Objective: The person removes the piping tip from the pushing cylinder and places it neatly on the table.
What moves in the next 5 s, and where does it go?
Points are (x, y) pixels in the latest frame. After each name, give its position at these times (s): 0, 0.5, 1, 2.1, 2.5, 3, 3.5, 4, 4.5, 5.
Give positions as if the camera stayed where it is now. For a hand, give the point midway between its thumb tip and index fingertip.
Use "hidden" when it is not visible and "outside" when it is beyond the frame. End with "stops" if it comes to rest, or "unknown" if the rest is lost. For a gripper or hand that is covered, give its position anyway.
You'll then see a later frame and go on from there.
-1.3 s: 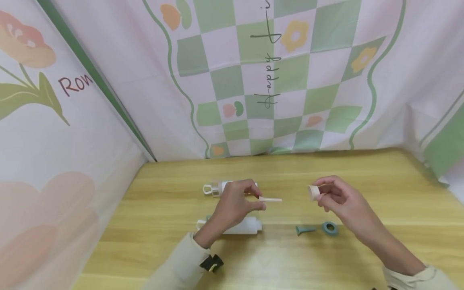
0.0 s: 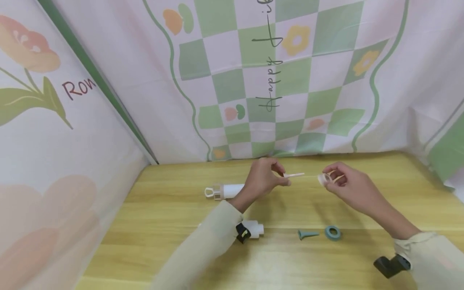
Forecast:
pale pink piping tip: (294, 176) (299, 175) (303, 180) (300, 191) stops
pale pink coupler ring: (323, 179) (321, 179) (322, 184) (319, 190) stops
left hand: (297, 179) (302, 178) (304, 183) (304, 193) (304, 195) (304, 194) (305, 193) (305, 189) (300, 182) (286, 187)
right hand: (333, 178) (330, 178) (328, 182) (326, 189) (324, 190) (326, 190) (328, 191) (332, 189) (333, 190) (330, 196)

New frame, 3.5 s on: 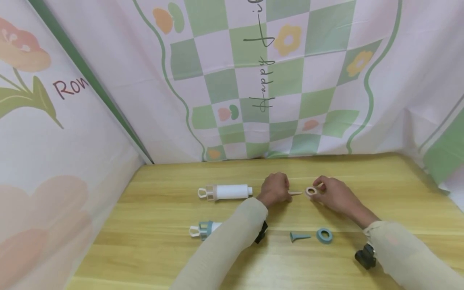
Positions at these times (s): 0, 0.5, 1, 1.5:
left hand: (298, 195) (298, 191) (294, 183) (278, 188)

